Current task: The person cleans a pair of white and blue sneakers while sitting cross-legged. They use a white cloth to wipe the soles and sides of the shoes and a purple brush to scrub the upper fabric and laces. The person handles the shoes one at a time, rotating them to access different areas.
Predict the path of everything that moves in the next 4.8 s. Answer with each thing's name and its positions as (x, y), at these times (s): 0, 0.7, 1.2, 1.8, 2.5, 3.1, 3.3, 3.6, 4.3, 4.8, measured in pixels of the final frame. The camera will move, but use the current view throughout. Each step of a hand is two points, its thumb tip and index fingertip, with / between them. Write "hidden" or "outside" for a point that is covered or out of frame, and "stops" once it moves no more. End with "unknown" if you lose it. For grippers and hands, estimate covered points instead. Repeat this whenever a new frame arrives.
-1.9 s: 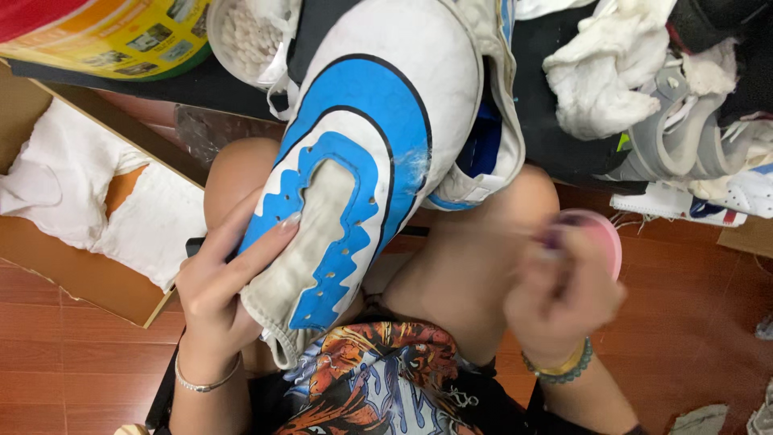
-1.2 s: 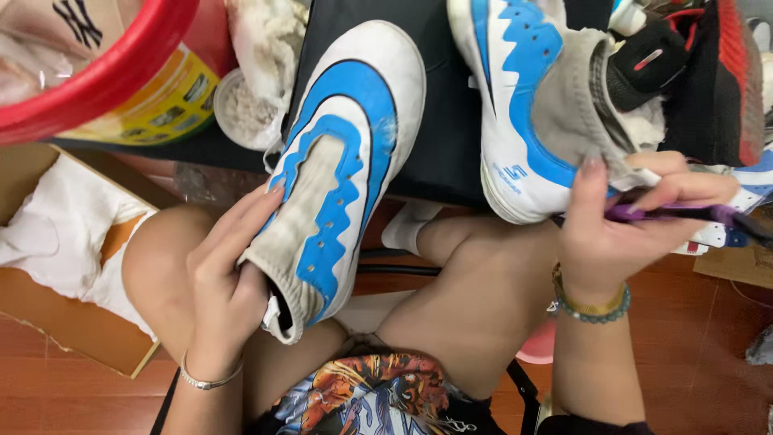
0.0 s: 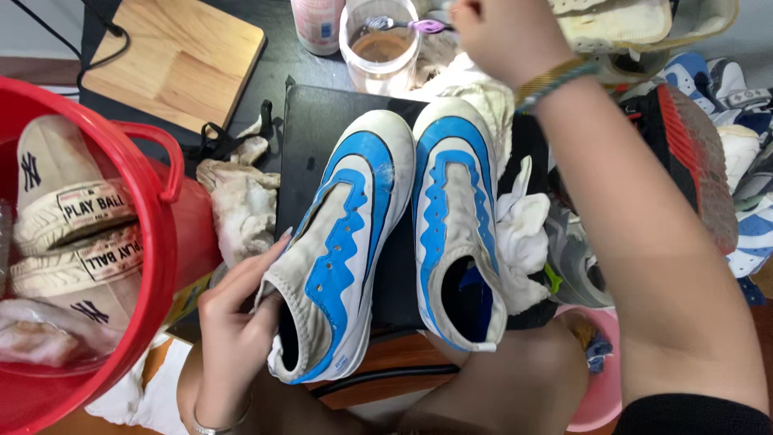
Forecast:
white and blue sneaker: (342, 242) (345, 318) (343, 356) (351, 353) (351, 352) (350, 356) (349, 355) (339, 355) (342, 341) (351, 354)
purple and black toothbrush: (423, 25) (490, 293) (453, 366) (445, 362) (454, 354) (489, 349) (444, 375) (421, 393) (381, 386) (385, 365)
left hand: (274, 293)/(281, 240) (257, 361)/(288, 310) (248, 385)/(287, 342) (261, 371)/(293, 337) (260, 379)/(292, 341) (277, 375)/(289, 340) (280, 374)/(287, 339) (275, 370)/(283, 335) (280, 367)/(288, 332) (325, 416)/(276, 407)
right hand: (457, 16)/(466, 34) (556, 321)/(541, 306) (489, 406)/(469, 381) (486, 404)/(466, 376) (484, 406)/(465, 377) (488, 386)/(485, 369) (476, 393)/(463, 379) (457, 395)/(442, 386) (414, 388)/(396, 377) (408, 376)/(393, 365)

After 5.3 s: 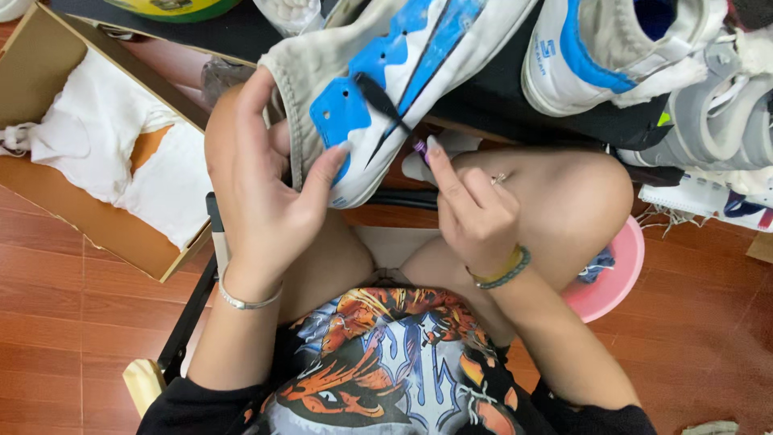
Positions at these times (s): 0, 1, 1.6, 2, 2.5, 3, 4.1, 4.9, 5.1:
white and blue sneaker: (380, 79) (365, 92) (369, 92) (371, 96) (375, 101) (391, 92) (357, 107) stops
purple and black toothbrush: (417, 144) (465, 122) (511, 102) (458, 148) (445, 163) (429, 167) (434, 179) (409, 199) (402, 213)
left hand: (340, 147)/(268, 70) (323, 130)/(259, 63) (330, 141)/(268, 82) (336, 150)/(278, 106) (339, 162)/(302, 106) (326, 161)/(331, 126) (299, 120)/(305, 80) (294, 106)/(300, 70) (295, 103)/(301, 78)
right hand: (466, 174)/(447, 134) (475, 170)/(482, 130) (498, 145)/(523, 106) (448, 183)/(467, 154) (457, 190)/(451, 170) (462, 191)/(451, 162) (460, 199)/(452, 170) (428, 214)/(435, 212) (422, 229)/(430, 227)

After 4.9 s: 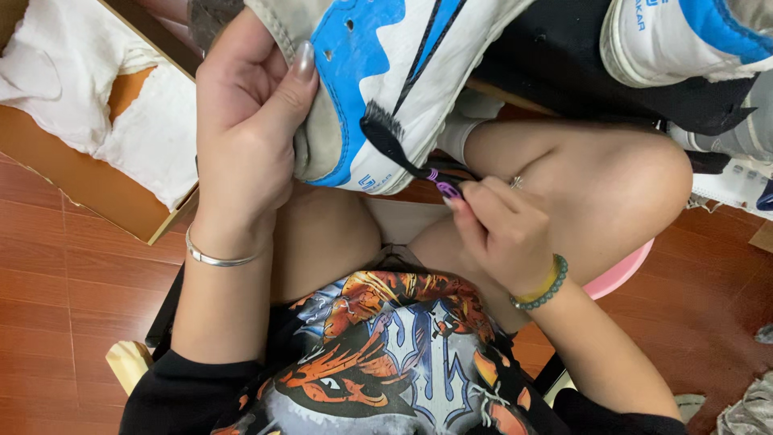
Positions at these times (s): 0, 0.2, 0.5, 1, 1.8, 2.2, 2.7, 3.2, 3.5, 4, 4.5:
white and blue sneaker: (386, 66) (389, 67) (388, 74) (397, 63) (384, 52) (453, 36) (475, 27) (474, 31) (482, 29) (481, 14) (474, 21)
purple and black toothbrush: (435, 176) (426, 193) (437, 191) (500, 119) (502, 96) (622, 37) (553, 106) (611, 91) (617, 77) (687, 18) (641, 74)
left hand: (313, 55)/(322, 5) (315, 51)/(324, 16) (316, 55)/(328, 18) (323, 62)/(327, 22) (314, 29)/outside (332, 108)/(352, 82) (345, 149)/(370, 113) (348, 150)/(371, 110) (349, 144)/(371, 102) (353, 133)/(373, 95) (352, 125)/(368, 90)
right hand: (456, 195)/(465, 193) (447, 212)/(457, 210) (471, 204)/(476, 201) (503, 170)/(501, 172) (516, 141)/(516, 143) (610, 100)/(590, 120) (586, 163)/(594, 151) (586, 158)/(597, 144) (602, 144)/(600, 134) (678, 83)/(658, 115) (620, 131)/(604, 139)

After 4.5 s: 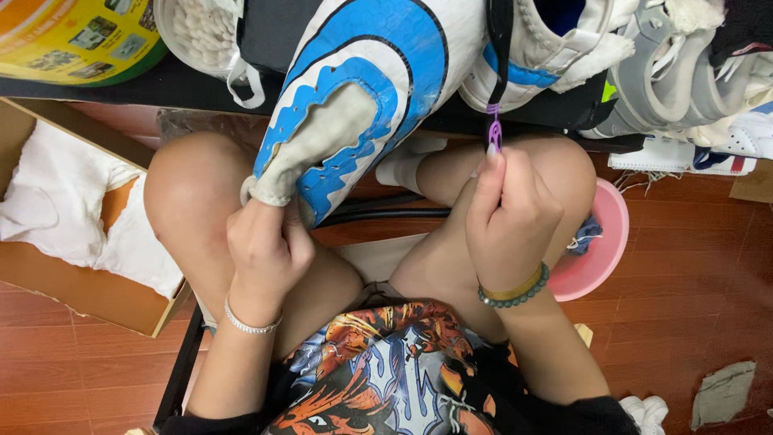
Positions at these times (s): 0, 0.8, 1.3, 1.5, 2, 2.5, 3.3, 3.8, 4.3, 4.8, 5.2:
white and blue sneaker: (362, 97) (355, 107) (359, 105) (360, 107) (358, 107) (359, 108) (365, 111) (377, 102) (379, 96) (379, 85) (378, 81)
purple and black toothbrush: (494, 109) (465, 143) (429, 163) (506, 116) (479, 143) (473, 155) (463, 152) (533, 83) (429, 100) (419, 106) (423, 110)
left hand: (288, 194)/(291, 167) (293, 195)/(295, 171) (294, 195)/(296, 173) (295, 198)/(298, 175) (295, 199)/(298, 178) (296, 201)/(300, 179) (299, 203)/(306, 179) (312, 224)/(320, 197) (321, 220)/(328, 193) stops
right hand: (493, 155)/(487, 162) (466, 182)/(464, 189) (446, 197)/(444, 196) (496, 168)/(486, 172) (483, 173)/(478, 176) (476, 182)/(469, 187) (471, 180)/(463, 185) (513, 147)/(506, 155) (445, 141)/(454, 151) (457, 135)/(461, 144) (458, 148)/(460, 151)

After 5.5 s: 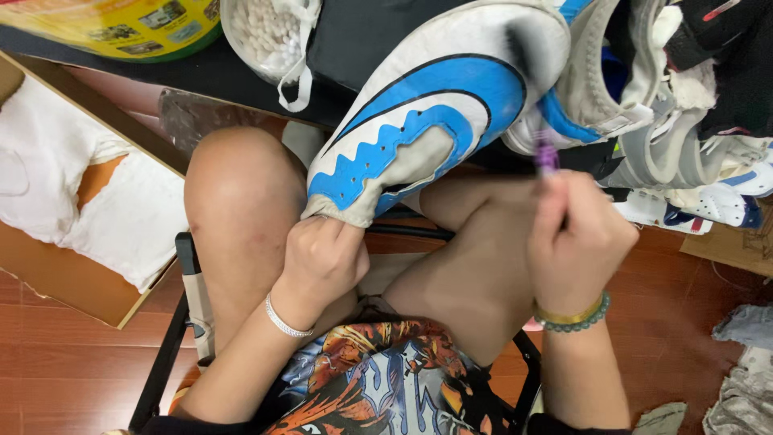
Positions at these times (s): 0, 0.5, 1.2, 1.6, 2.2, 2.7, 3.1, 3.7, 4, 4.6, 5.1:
white and blue sneaker: (429, 115) (422, 109) (423, 113) (424, 114) (401, 118) (362, 137) (371, 137) (389, 139) (381, 140) (366, 152) (359, 155)
purple and black toothbrush: (543, 143) (555, 143) (493, 151) (504, 167) (492, 169) (484, 127) (478, 160) (498, 160) (502, 169) (455, 197) (402, 227)
left hand: (351, 231)/(366, 205) (352, 231)/(369, 206) (353, 219)/(373, 183) (350, 219)/(369, 179) (307, 197)/(328, 163) (289, 165)/(294, 170) (278, 171)/(283, 158) (295, 186)/(302, 175) (296, 185)/(303, 158) (290, 182)/(297, 149) (289, 178)/(288, 135)
right hand: (521, 190)/(523, 202) (543, 193)/(539, 199) (507, 168)/(518, 199) (517, 199)/(517, 201) (500, 197)/(495, 199) (487, 167)/(484, 174) (482, 196)/(481, 195) (512, 210)/(513, 205) (506, 208)/(505, 207) (461, 217)/(463, 219) (426, 234)/(428, 232)

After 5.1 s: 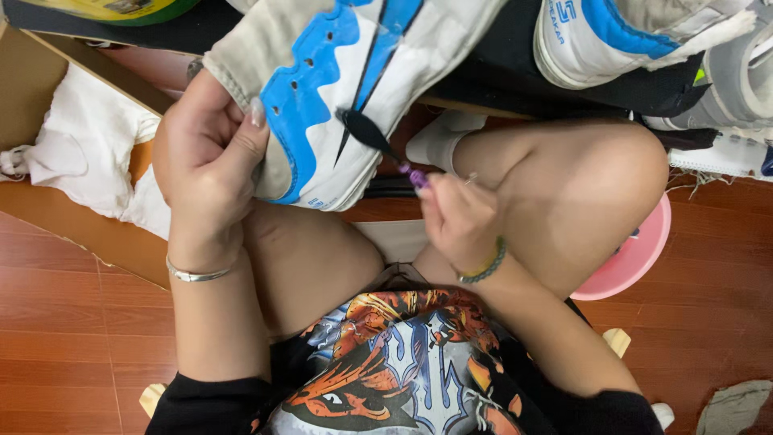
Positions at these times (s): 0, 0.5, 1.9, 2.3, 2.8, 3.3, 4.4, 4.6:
white and blue sneaker: (344, 79) (325, 95) (328, 71) (320, 43) (413, 9) outside outside outside
purple and black toothbrush: (407, 169) (427, 153) outside outside hidden hidden hidden hidden
crumpled white cloth: (713, 36) (713, 36) (713, 36) (713, 36) outside outside outside (444, 17)
left hand: (266, 109)/(262, 59) (280, 109)/(277, 49) (258, 105)/(252, 65) (253, 130)/(245, 90) (348, 156)/(355, 128) (389, 147)/(359, 62) (356, 92)/(364, 46) (305, 50)/(349, 10)
right hand: (437, 179)/(440, 177) (438, 178)/(436, 182) (517, 31)/outside (472, 51)/outside (673, 11)/outside outside (432, 15)/outside (418, 88)/(413, 8)

